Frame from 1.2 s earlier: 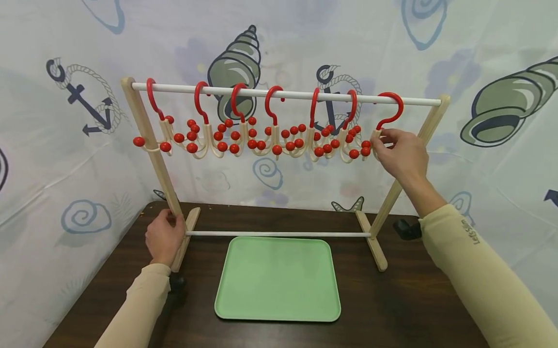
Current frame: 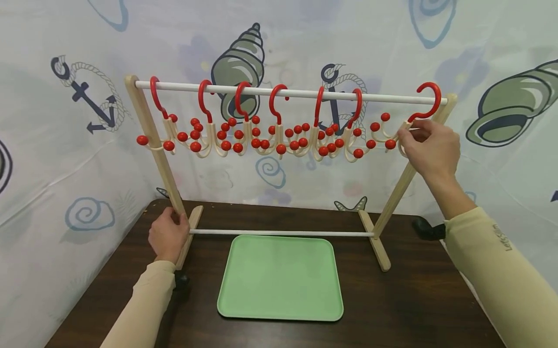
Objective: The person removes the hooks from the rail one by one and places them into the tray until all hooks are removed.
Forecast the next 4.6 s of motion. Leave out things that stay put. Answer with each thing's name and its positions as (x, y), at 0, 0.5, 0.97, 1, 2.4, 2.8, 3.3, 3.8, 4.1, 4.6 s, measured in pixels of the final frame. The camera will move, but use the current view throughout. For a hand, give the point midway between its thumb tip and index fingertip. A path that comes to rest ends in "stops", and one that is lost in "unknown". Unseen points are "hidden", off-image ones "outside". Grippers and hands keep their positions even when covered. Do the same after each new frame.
red and cream multi-prong hook: (405, 127) (416, 162) (355, 232) (352, 234) (317, 251) stops
right hand: (399, 125) (408, 162) (350, 232) (346, 235) (310, 252) (311, 253) (335, 241) (367, 186) (362, 139) (340, 133)

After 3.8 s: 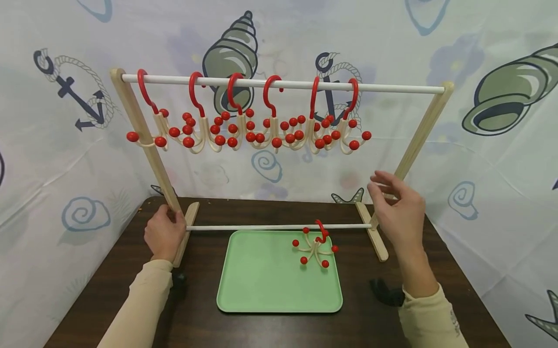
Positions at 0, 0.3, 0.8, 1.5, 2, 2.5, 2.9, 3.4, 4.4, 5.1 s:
red and cream multi-prong hook: (344, 125) (344, 125) (343, 125) (346, 125) (355, 121) (375, 124) (387, 142) (366, 210) (333, 272) (320, 272)
right hand: (364, 178) (359, 131) (336, 125) (337, 126) (345, 121) (365, 123) (377, 143) (357, 209) (325, 269) (314, 269)

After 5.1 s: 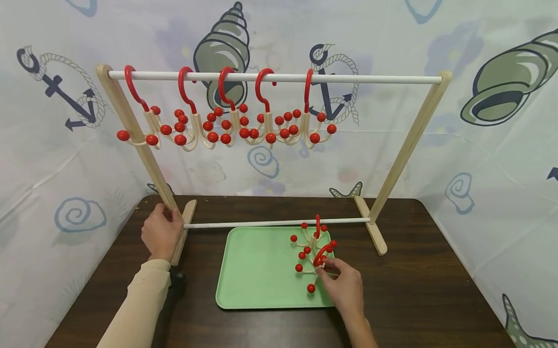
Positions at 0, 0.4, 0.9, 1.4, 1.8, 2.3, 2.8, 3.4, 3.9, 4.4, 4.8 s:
red and cream multi-prong hook: (305, 119) (305, 119) (305, 119) (305, 119) (305, 119) (305, 119) (305, 119) (305, 119) (313, 110) (337, 121) (326, 188)
right hand: (312, 265) (311, 266) (322, 265) (346, 237) (340, 183) (312, 117) (296, 115) (297, 115) (305, 109) (327, 121) (317, 187)

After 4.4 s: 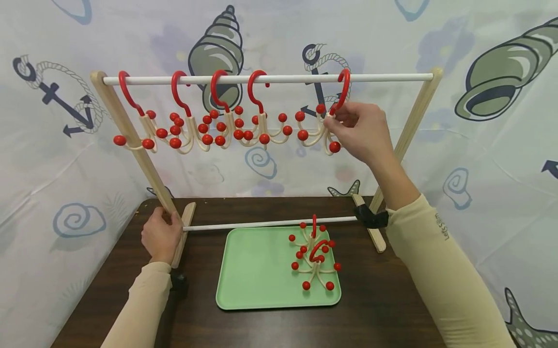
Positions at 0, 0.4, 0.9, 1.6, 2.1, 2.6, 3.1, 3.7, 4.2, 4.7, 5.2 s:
red and cream multi-prong hook: (329, 120) (320, 187) (268, 254) (274, 238) (281, 241) stops
right hand: (320, 120) (312, 186) (260, 253) (263, 233) (272, 238) (273, 232) (271, 222) (301, 161) (281, 118) (256, 119) (253, 123)

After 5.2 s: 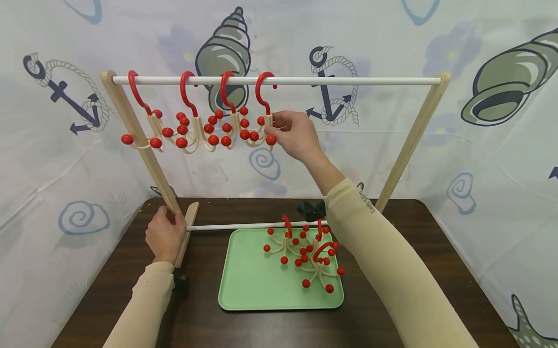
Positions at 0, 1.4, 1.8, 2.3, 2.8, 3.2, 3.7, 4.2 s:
red and cream multi-prong hook: (269, 121) (306, 169) (295, 240) (295, 277) stops
right hand: (259, 124) (297, 172) (287, 241) (284, 276) (283, 281) (284, 278) (285, 278) (289, 273)

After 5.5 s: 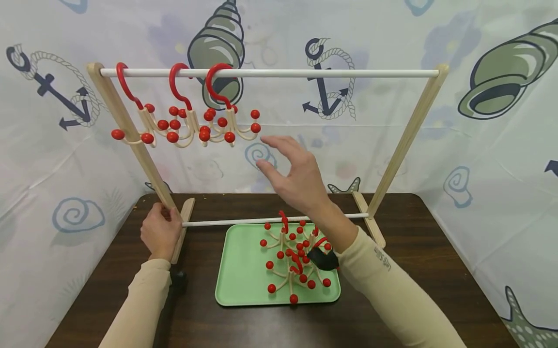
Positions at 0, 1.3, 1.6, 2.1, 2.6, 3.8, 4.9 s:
red and cream multi-prong hook: (230, 115) (233, 115) (243, 113) (271, 97) (263, 162) (252, 234) (252, 236)
right hand: (252, 152) (226, 122) (234, 117) (261, 101) (254, 167) (248, 232) (247, 231)

